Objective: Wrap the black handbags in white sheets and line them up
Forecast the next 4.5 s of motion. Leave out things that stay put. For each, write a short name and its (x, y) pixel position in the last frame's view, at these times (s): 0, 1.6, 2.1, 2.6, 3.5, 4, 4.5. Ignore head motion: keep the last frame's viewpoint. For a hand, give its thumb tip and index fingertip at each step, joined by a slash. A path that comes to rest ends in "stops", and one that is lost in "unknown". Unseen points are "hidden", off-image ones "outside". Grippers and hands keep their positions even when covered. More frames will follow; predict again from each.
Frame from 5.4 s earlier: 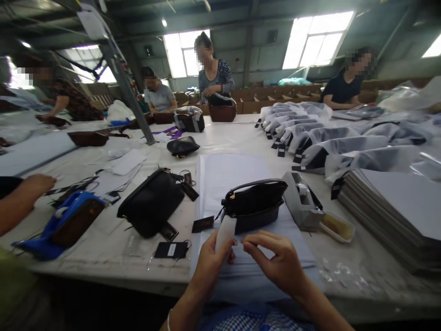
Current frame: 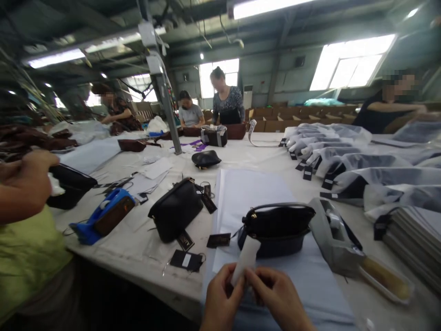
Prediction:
black handbag: (276, 230) (276, 230) (276, 230) (276, 230) (280, 231) (275, 203) (262, 206)
small white wrapping paper: (245, 260) hidden hidden (246, 264) (248, 249) (229, 209) hidden

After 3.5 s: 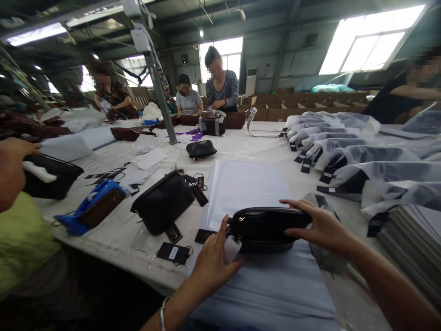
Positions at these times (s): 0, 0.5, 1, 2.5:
black handbag: (267, 229) (264, 200) (252, 202) (254, 224)
small white wrapping paper: (232, 248) (213, 207) hidden (205, 239)
left hand: (237, 261)/(223, 217) (211, 215)/(219, 195) (210, 230)/(220, 220) (224, 270)/(229, 253)
right hand: (287, 229)/(283, 199) (292, 214)/(282, 196) (286, 247)/(274, 230) (292, 286)/(285, 270)

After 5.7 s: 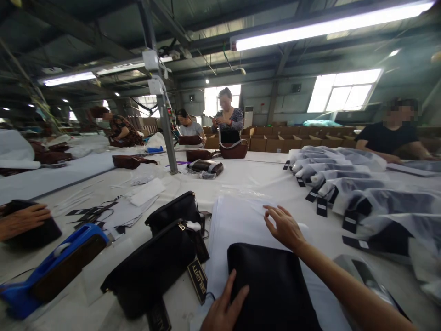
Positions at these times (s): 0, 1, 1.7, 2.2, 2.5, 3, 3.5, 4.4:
black handbag: (270, 289) (280, 321) (283, 317) (282, 321) outside (283, 308) (278, 311) (274, 308)
large white wrapping sheet: (258, 248) (291, 305) outside outside outside (297, 322) (285, 316) (283, 313)
left hand: (245, 324)/(246, 288) (243, 323)/(253, 319) outside outside outside outside (254, 323)/(262, 320) (261, 290)/(260, 282)
right hand: (268, 218)/(266, 218) (300, 323)/(279, 308) outside outside outside outside outside/(317, 329) outside/(294, 302)

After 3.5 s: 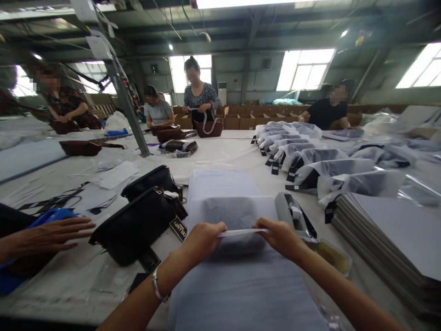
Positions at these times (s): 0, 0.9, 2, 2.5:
left hand: (219, 237)/(224, 235) (224, 220)/(224, 217) (227, 236)/(236, 224) (231, 236)/(237, 224)
right hand: (259, 231)/(257, 231) (253, 231)/(243, 219) (312, 233)/(308, 234) unknown

